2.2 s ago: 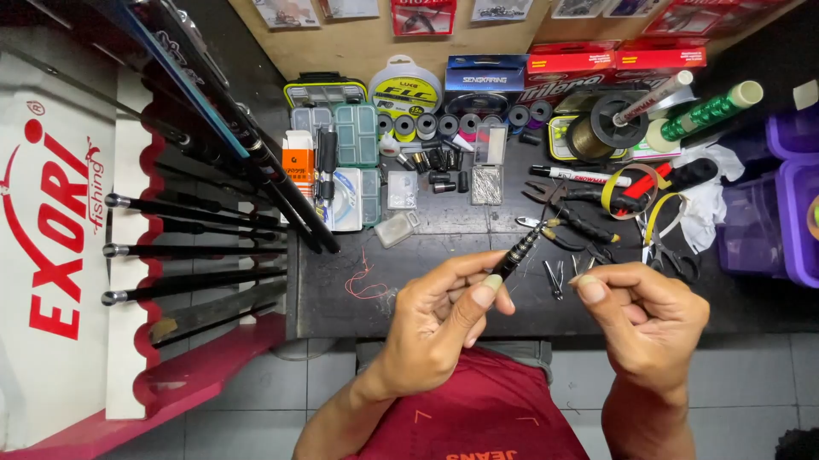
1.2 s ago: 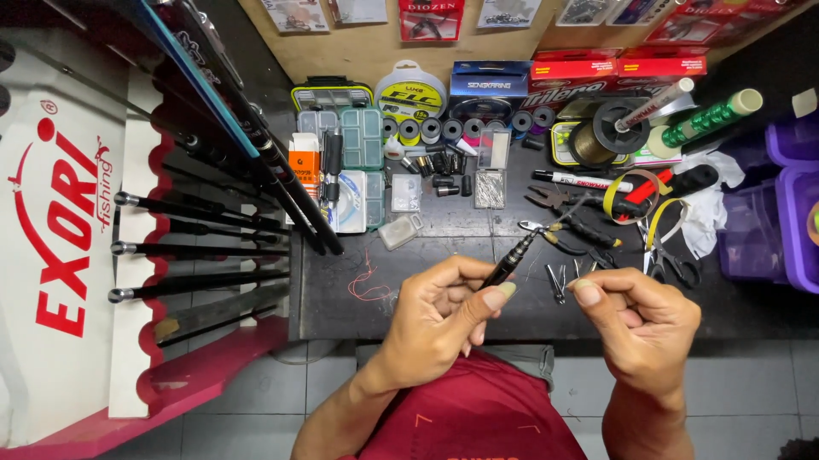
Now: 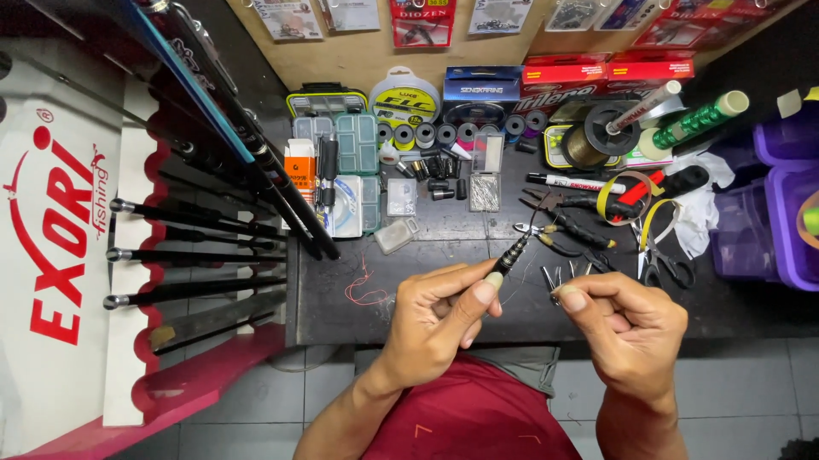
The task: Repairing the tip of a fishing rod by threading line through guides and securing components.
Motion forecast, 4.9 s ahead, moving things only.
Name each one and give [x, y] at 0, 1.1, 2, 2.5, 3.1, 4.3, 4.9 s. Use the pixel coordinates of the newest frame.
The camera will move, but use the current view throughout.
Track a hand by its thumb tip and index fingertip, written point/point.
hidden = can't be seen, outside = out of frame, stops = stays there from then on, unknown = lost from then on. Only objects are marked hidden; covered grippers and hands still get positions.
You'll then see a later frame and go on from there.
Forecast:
black telescopic fishing rod: [499, 268] [482, 269] [492, 250] [501, 252] [507, 262] [493, 266] [506, 269]
thin clear fishing line: [534, 279] [531, 265] [535, 253] [541, 261] [544, 269] [542, 266] [543, 274]
left hand: [490, 289]/[506, 262] [496, 291]/[486, 256] [501, 275]/[492, 241] [490, 274]/[505, 244] [502, 285]/[510, 260] [507, 288]/[489, 269] [507, 292]/[502, 280]
right hand: [568, 292]/[563, 294] [569, 279]/[567, 286] [571, 270]/[567, 275] [582, 274]/[578, 277] [580, 279]/[578, 282] [586, 281]/[584, 281] [573, 286]/[573, 289]

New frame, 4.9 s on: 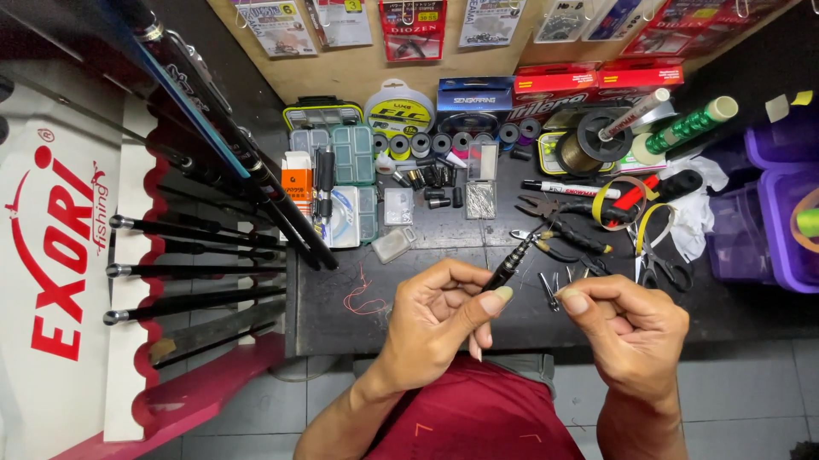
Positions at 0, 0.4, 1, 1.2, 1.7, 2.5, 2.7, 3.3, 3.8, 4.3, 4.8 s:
black telescopic fishing rod: [498, 279] [501, 280] [508, 292] [498, 302] [498, 294] [478, 268] [474, 267] [476, 268] [478, 270] [479, 271] [469, 271]
silver and gold nail clipper: [577, 273] [577, 273] [577, 273] [577, 273] [576, 276] [576, 280] [585, 270] [530, 272] [518, 273] [516, 275] [600, 249]
thin clear fishing line: [535, 282] [536, 286] [536, 291] [535, 295] [540, 296] [512, 277] [503, 274] hidden hidden hidden [491, 297]
left hand: [500, 302]/[494, 290] [495, 300]/[503, 288] [508, 310]/[515, 294] [532, 313]/[525, 292] [534, 291]/[528, 297] [509, 267]/[504, 270] [505, 258]/[500, 267] [496, 258]/[492, 251] [491, 261]/[491, 251] [490, 262]/[490, 248] [494, 260]/[491, 261]
right hand: [566, 294]/[566, 297] [570, 296]/[568, 298] [565, 297]/[565, 299] [560, 296]/[556, 298] [558, 299]/[557, 305] [575, 292]/[582, 295] [578, 271]/[586, 288] [525, 305]/[564, 273] [515, 304]/[553, 276] [519, 300]/[549, 278] [588, 259]/[625, 244]

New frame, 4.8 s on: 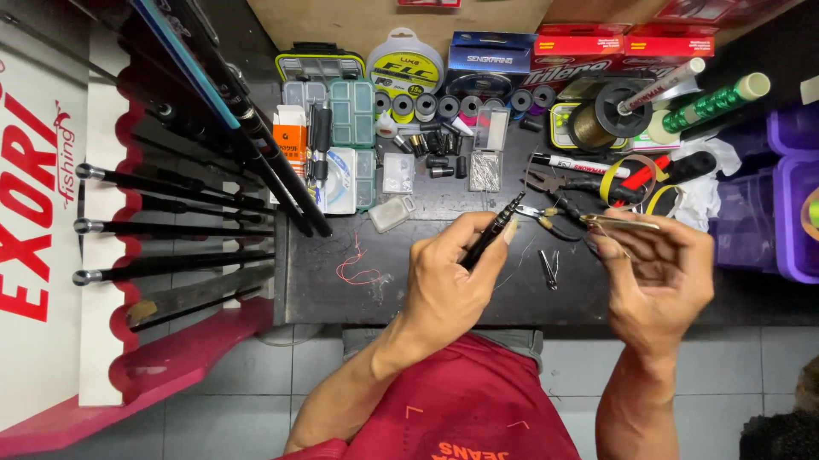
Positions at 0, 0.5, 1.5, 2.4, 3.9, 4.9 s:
black telescopic fishing rod: [480, 245] [471, 245] [477, 277] [490, 252] [449, 306] [447, 298]
silver and gold nail clipper: [619, 227] [582, 260] [584, 272] stops
thin clear fishing line: [512, 266] [512, 266] [529, 273] [519, 274] hidden [533, 279]
left hand: [509, 234]/[504, 235] [505, 235]/[502, 241] [514, 289]/[485, 267] [491, 261]/[492, 247] [464, 307]/[452, 291] [463, 301]/[451, 283]
right hand: [603, 238]/[645, 223] [578, 246]/[596, 227] [552, 269]/[546, 271] [546, 269]/[545, 273] [471, 334]/[485, 316] [511, 314]/[515, 314]

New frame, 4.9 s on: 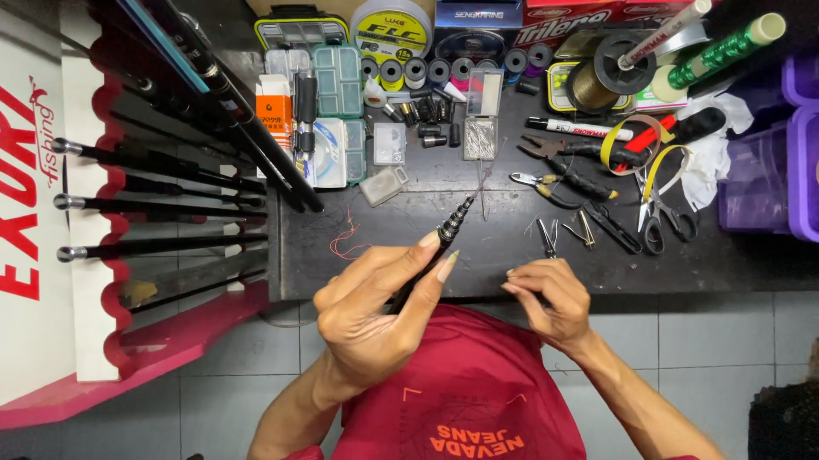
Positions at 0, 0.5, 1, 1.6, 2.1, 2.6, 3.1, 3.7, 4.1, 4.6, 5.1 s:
black telescopic fishing rod: [427, 259] [419, 252] [405, 252] [401, 252] [397, 248] [398, 248] [409, 239] [418, 230] [438, 225] [453, 203] [453, 210]
thin clear fishing line: [525, 243] [510, 307] [464, 324] [473, 290] [480, 266] hidden hidden hidden hidden [541, 213] [522, 212]
left hand: [445, 263]/[429, 242] [438, 255]/[422, 233] [427, 249]/[409, 227] [423, 248]/[402, 226] [419, 247]/[401, 225] [417, 248]/[399, 226] [427, 241]/[411, 219] [434, 240]/[420, 213] [454, 231]/[446, 207] [466, 211]/[459, 188] [470, 215]/[462, 189]
right hand: [506, 284]/[511, 284] [463, 397]/[476, 383] outside/[404, 451] outside [496, 275]/[489, 268] [496, 295]/[497, 291] [591, 283]/[580, 274] [598, 267]/[591, 258] [589, 251]/[577, 250] [580, 244]/[566, 241] [566, 232]/[553, 229]

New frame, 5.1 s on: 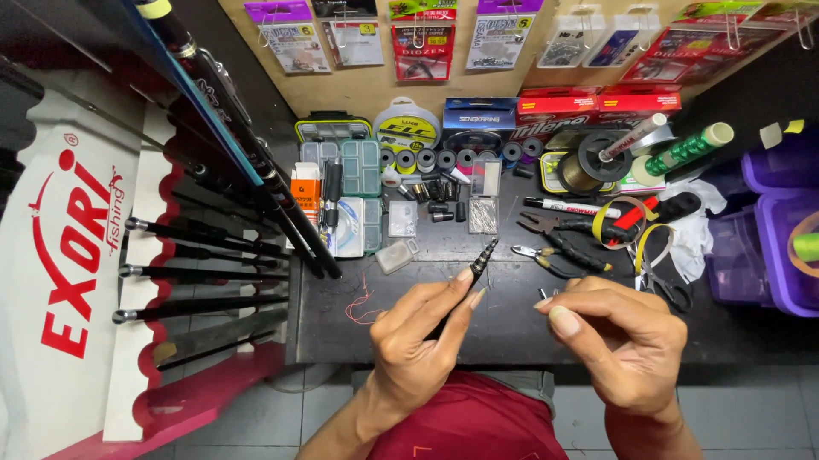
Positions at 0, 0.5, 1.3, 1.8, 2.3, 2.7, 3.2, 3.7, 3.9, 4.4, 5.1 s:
black telescopic fishing rod: [461, 293] [472, 302] [469, 315] [477, 308] [492, 297] [479, 318] [479, 321] [487, 301] [481, 302] [468, 293] [471, 288]
thin clear fishing line: [518, 295] [503, 308] [479, 329] [499, 294] hidden hidden hidden hidden hidden [495, 308] [508, 289]
left hand: [474, 296]/[468, 276] [487, 310]/[475, 290] [514, 355]/[472, 294] [475, 319]/[477, 299] [482, 312]/[489, 298] [485, 319]/[496, 299] [487, 320]/[496, 304] [482, 316]/[484, 296] [477, 318]/[479, 297] [473, 305]/[467, 287] [475, 309]/[468, 280]
right hand: [556, 314]/[545, 310] [529, 280]/[526, 286] [509, 330]/[503, 341] [517, 304]/[512, 304] [509, 283]/[525, 282] [496, 275]/[509, 284] [493, 267]/[515, 283] [563, 299]/[551, 310] [524, 331]/[500, 294] [526, 328]/[516, 330] [546, 305]/[538, 305]

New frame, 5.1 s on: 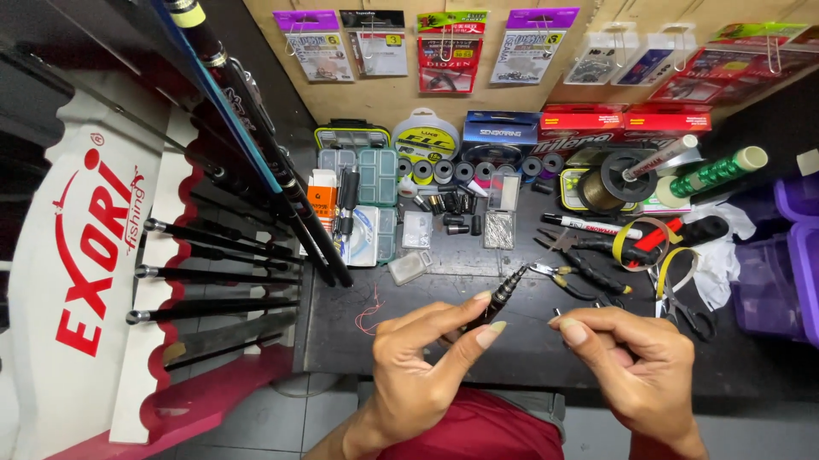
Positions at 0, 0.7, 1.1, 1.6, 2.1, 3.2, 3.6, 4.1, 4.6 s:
black telescopic fishing rod: [490, 309] [502, 314] [495, 326] [489, 315] [504, 317] [508, 323] [495, 339] [496, 342] [499, 320]
left hand: [494, 331]/[488, 300] [500, 333]/[496, 331] [511, 350]/[502, 323] [515, 336]/[479, 320] [494, 334]/[504, 339] [506, 342]/[511, 340] [485, 305]/[530, 347] [507, 316]/[529, 368] [503, 317]/[517, 357]
right hand: [566, 329]/[557, 328] [567, 330]/[551, 331] [570, 330]/[558, 332] [569, 347]/[557, 340] [557, 333]/[545, 332] [556, 332]/[544, 330] [555, 332]/[543, 333] [550, 336]/[543, 338] [594, 289]/[595, 274]

